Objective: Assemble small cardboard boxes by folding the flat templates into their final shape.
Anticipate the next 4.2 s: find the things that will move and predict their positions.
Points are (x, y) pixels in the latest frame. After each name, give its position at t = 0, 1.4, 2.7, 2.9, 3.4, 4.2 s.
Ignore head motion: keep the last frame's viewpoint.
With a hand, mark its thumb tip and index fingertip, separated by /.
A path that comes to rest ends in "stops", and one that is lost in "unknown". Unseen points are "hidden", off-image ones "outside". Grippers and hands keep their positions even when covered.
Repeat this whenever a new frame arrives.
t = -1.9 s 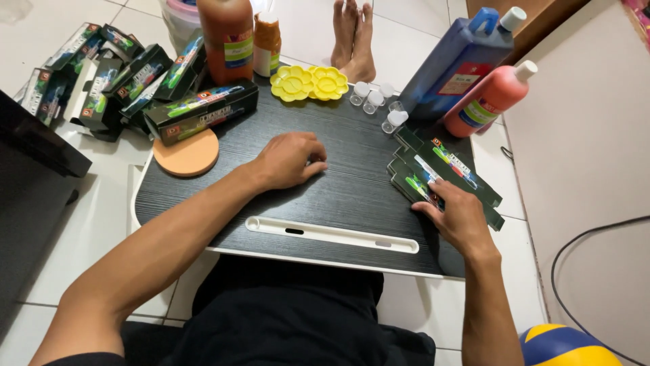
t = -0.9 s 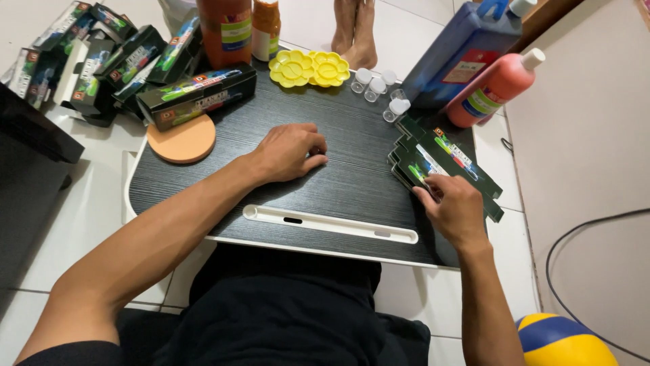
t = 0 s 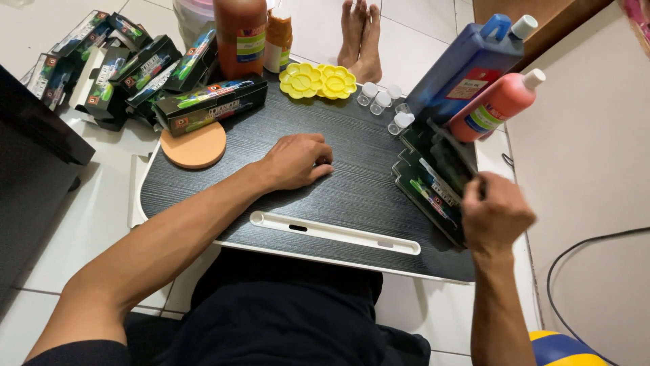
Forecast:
dark green printed cardboard box template with white inside: (453, 163) (495, 147) (322, 139) (325, 139) (316, 136) (322, 136)
left hand: (332, 169)/(328, 165) (420, 232)/(424, 204) (317, 184)/(318, 173) (314, 181)/(308, 178) (313, 177)/(306, 173) (303, 168)/(305, 166)
right hand: (485, 179)/(480, 178) (512, 176)/(511, 168) (351, 178)/(357, 157) (347, 194)/(346, 169) (337, 174)/(342, 174) (339, 171)/(343, 171)

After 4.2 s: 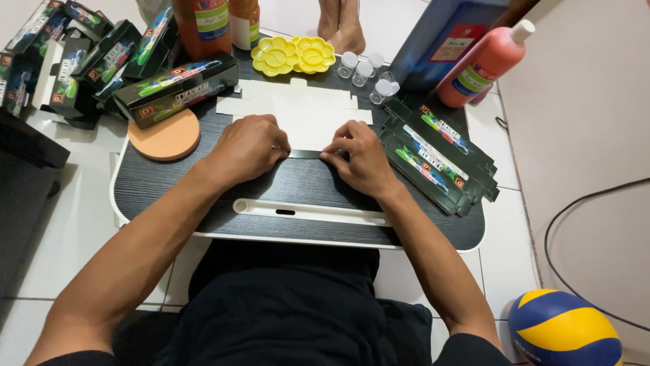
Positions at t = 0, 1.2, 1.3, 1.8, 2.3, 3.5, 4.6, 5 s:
left hand: (284, 154)/(287, 152) (288, 143)/(287, 147) (287, 141)/(288, 147) (286, 146)/(287, 155) (298, 167)/(295, 158) (308, 149)/(294, 144) (302, 139)/(294, 149) (294, 138)/(289, 144)
right hand: (323, 154)/(327, 153) (331, 146)/(334, 150) (334, 148)/(336, 149) (348, 146)/(347, 150) (334, 161)/(336, 156) (320, 153)/(324, 139) (325, 139)/(328, 145) (343, 137)/(344, 142)

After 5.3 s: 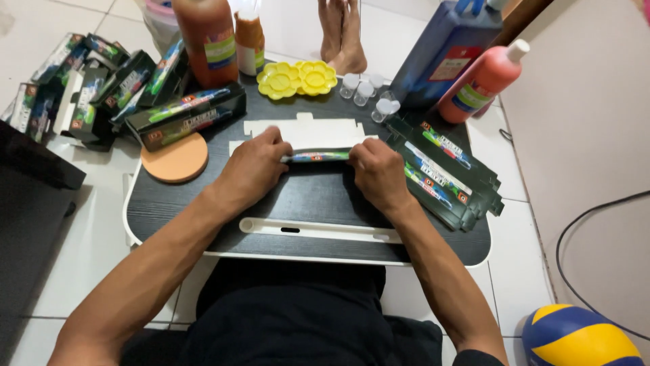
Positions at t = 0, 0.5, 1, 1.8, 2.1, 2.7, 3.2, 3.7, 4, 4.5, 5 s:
dark green printed cardboard box template with white inside: (308, 140) (310, 139) (306, 147) (314, 146) (307, 142) (301, 146) (301, 146) (301, 143) (303, 142) (304, 142) (303, 155)
left hand: (283, 166)/(288, 156) (282, 155)/(282, 157) (293, 179)/(293, 141) (288, 173)/(284, 136) (285, 162)/(277, 111) (293, 167)/(305, 165) (301, 188)/(301, 172) (292, 194)/(285, 172) (291, 191)/(282, 176) (288, 180)/(268, 180) (298, 174)/(289, 117)
right hand: (349, 154)/(355, 160) (350, 155)/(356, 159) (349, 160)/(350, 158) (335, 158)/(352, 124) (331, 146)/(348, 109) (326, 159)/(318, 160) (324, 178)/(319, 168) (329, 173)/(333, 161) (339, 165)/(340, 160) (338, 161)/(343, 165) (335, 159)/(340, 150)

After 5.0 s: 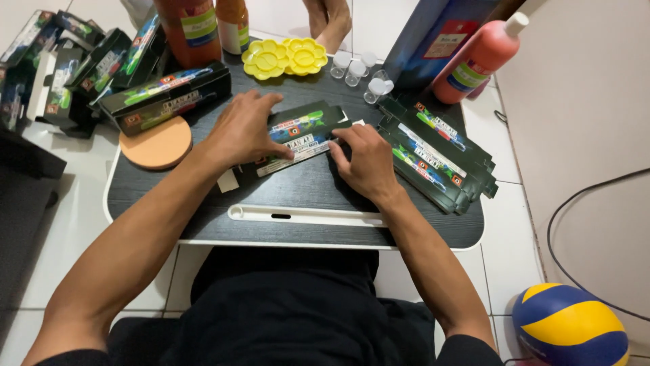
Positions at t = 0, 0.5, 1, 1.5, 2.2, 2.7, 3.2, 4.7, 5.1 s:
dark green printed cardboard box template with white inside: (295, 139) (316, 133) (324, 137) (295, 123) (301, 122) (297, 117) (293, 117) stops
left hand: (290, 160)/(279, 99) (336, 173)/(344, 129) (293, 173)/(310, 150) (282, 155)/(278, 155) (289, 144)/(289, 131) (298, 146)/(297, 148) (286, 165)/(278, 155) (300, 149)/(306, 118) (312, 144)/(311, 140)
right hand: (329, 143)/(334, 134) (322, 139)/(344, 118) (347, 110)/(349, 107) (322, 167)/(317, 154) (318, 138)/(320, 127) (314, 142)/(313, 145) (329, 162)/(328, 145) (319, 149)/(323, 115) (327, 138)/(329, 137)

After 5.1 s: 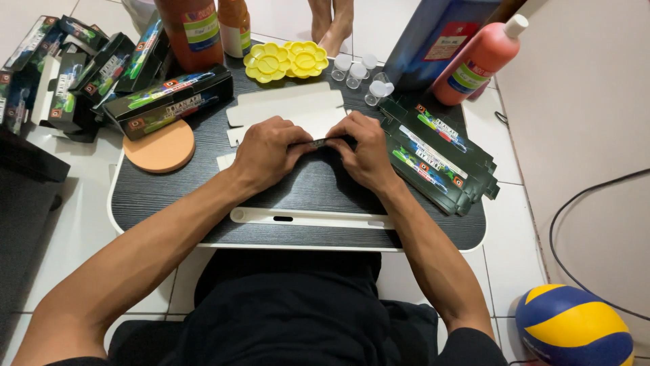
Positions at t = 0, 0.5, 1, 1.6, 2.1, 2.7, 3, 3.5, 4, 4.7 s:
dark green printed cardboard box template with white inside: (289, 120) (294, 120) (302, 137) (315, 107) (319, 114) (317, 115) (311, 112) (318, 109) (319, 130) (342, 121)
left hand: (310, 146)/(309, 142) (320, 161)/(312, 148) (278, 112)/(267, 101) (277, 89)/(285, 74) (282, 104)/(291, 86) (317, 125)/(314, 100) (297, 127)/(307, 101) (339, 136)/(324, 104) (325, 149)/(320, 162) (310, 171)/(306, 178)
right hand: (326, 140)/(327, 138) (331, 138)/(331, 142) (346, 133)/(353, 129) (359, 111)/(361, 89) (350, 113)/(353, 85) (319, 107)/(316, 98) (317, 113)/(315, 114) (343, 104)/(316, 94) (342, 97)/(347, 102) (391, 83)/(376, 91)

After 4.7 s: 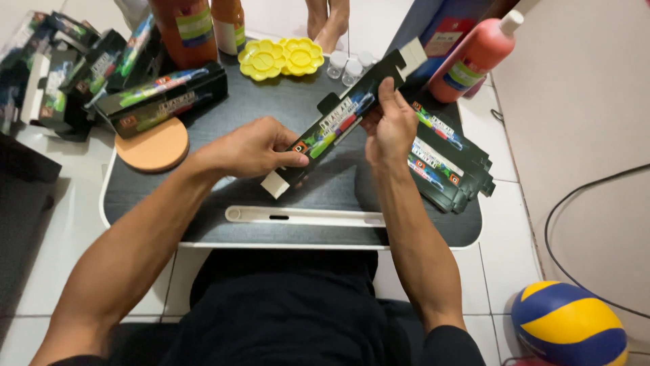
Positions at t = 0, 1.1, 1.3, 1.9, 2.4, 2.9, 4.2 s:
dark green printed cardboard box template with white inside: (340, 117) (303, 118) (306, 115) (310, 122) (310, 131) (315, 131) (316, 124)
left hand: (309, 167)/(305, 174) (310, 108)/(280, 102) (297, 113)/(273, 110) (296, 133)/(283, 89) (305, 115)/(302, 86) (269, 88)/(266, 72) (280, 88)/(269, 82)
right hand: (389, 79)/(374, 87) (300, 132)/(314, 120) (308, 126)/(324, 120) (310, 133)/(325, 119) (303, 115)/(306, 125) (319, 138)/(322, 121) (336, 118)/(334, 117)

